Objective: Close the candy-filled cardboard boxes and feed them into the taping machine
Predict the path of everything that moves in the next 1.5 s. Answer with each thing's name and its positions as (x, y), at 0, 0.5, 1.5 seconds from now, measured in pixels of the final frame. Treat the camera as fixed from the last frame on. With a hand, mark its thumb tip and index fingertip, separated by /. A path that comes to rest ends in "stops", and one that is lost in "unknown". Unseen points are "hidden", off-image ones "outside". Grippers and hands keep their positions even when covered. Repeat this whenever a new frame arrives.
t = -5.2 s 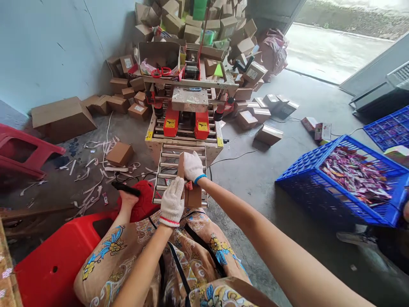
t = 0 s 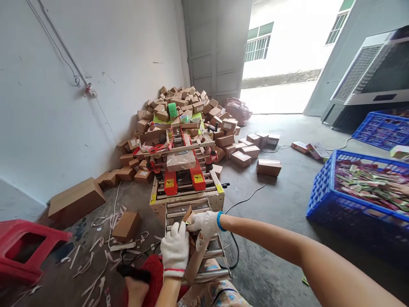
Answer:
small candy-filled cardboard box: (193, 244) (198, 246) (190, 218)
left hand: (181, 233)/(182, 223) (195, 249)/(190, 234) (199, 234)/(182, 218)
right hand: (202, 241)/(189, 232) (197, 234)/(193, 224) (234, 219)/(226, 220)

